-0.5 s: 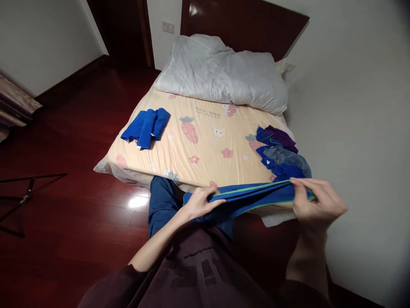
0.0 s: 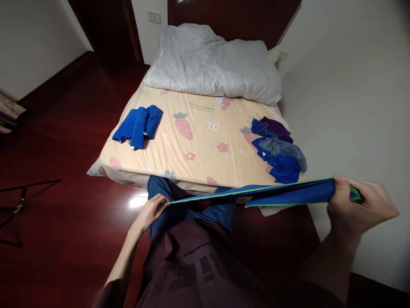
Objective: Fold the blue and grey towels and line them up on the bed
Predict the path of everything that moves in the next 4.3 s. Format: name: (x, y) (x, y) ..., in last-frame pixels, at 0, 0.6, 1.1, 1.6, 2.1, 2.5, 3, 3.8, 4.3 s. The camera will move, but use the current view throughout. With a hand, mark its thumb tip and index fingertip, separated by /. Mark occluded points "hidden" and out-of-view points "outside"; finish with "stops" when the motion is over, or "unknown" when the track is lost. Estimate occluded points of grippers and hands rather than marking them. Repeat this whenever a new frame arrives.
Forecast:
blue towel with green trim: (263, 193) (215, 182) (211, 158) (209, 170) (219, 124) (220, 122) (203, 146) (205, 148) (202, 145)
left hand: (168, 203)/(169, 205) (129, 159)/(132, 157) (108, 129)/(115, 124) (118, 118)/(110, 114) (155, 73)/(152, 73) (155, 110)/(158, 110) (157, 158)/(160, 157) (174, 154)/(175, 148) (197, 157)/(199, 150)
right hand: (336, 180)/(331, 182) (309, 170)/(309, 171) (315, 170)/(309, 170) (322, 172)/(317, 170) (298, 116)/(298, 117) (275, 141)/(273, 139) (241, 173)/(237, 172) (231, 163)/(230, 157) (198, 157)/(198, 148)

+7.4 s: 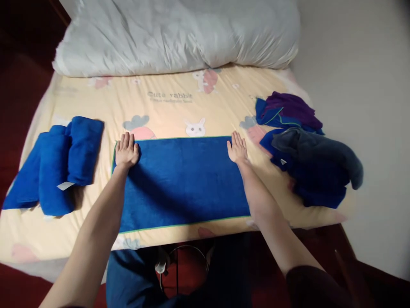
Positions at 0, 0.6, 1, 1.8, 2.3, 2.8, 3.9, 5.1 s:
blue towel with green trim: (183, 181) (182, 183) (180, 183) (180, 183) (180, 183) (178, 185) (179, 190) hidden
left hand: (138, 143)/(132, 134) (123, 223)/(115, 207) (132, 245)/(120, 228) (184, 235)/(185, 225) (184, 227)/(190, 220) (185, 224)/(188, 218) (173, 238)/(175, 238) unknown
right hand: (229, 141)/(233, 132) (243, 208)/(248, 193) (242, 223)/(246, 205) (218, 258)/(219, 239) (218, 223)/(212, 213) (180, 145)/(179, 142) (179, 129)/(182, 123) unknown

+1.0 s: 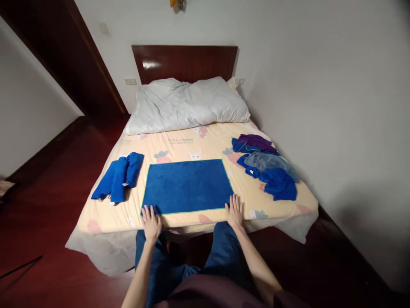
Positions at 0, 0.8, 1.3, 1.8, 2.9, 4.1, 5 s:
blue towel with green trim: (188, 186) (188, 186) (188, 186) (186, 187) (187, 183) (180, 161) (191, 180)
left hand: (159, 216)/(152, 208) (190, 214)/(191, 209) (190, 211)/(194, 206) (190, 211)/(193, 207) (183, 211)/(184, 209) (119, 128)/(116, 130) (133, 161)/(134, 161)
right hand: (227, 205)/(230, 196) (214, 233)/(214, 221) (210, 202)/(208, 200) (187, 163)/(187, 162) (187, 152)/(188, 149) (240, 134)/(241, 129) (253, 167)/(253, 159)

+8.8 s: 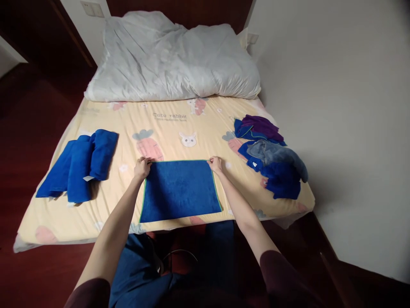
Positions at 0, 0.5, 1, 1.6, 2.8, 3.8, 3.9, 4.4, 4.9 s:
left hand: (151, 163)/(151, 160) (149, 161)/(148, 160) (168, 168)/(165, 159) (178, 189)/(178, 177) (141, 225)/(150, 211) (139, 226)/(146, 217) (139, 224)/(145, 217) (139, 215)/(141, 213) (138, 215)/(140, 214)
right hand: (208, 162)/(208, 162) (206, 158)/(208, 159) (185, 169)/(186, 160) (178, 189)/(177, 177) (219, 215)/(213, 204) (221, 216)/(214, 208) (221, 215)/(215, 209) (218, 210)/(217, 208) (217, 205)/(223, 211)

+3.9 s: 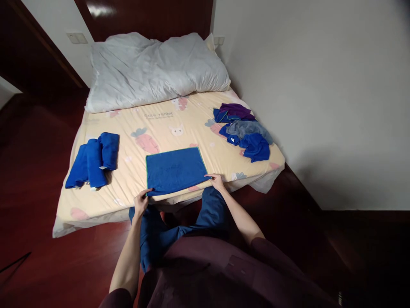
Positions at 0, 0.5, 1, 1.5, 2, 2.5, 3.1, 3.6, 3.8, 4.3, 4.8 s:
right hand: (210, 180)/(205, 176) (206, 175)/(207, 176) (205, 172)/(211, 176) (205, 171)/(209, 177) (205, 171)/(206, 169) (208, 180)/(201, 174) (213, 181)/(204, 176) (208, 174)/(210, 179) stops

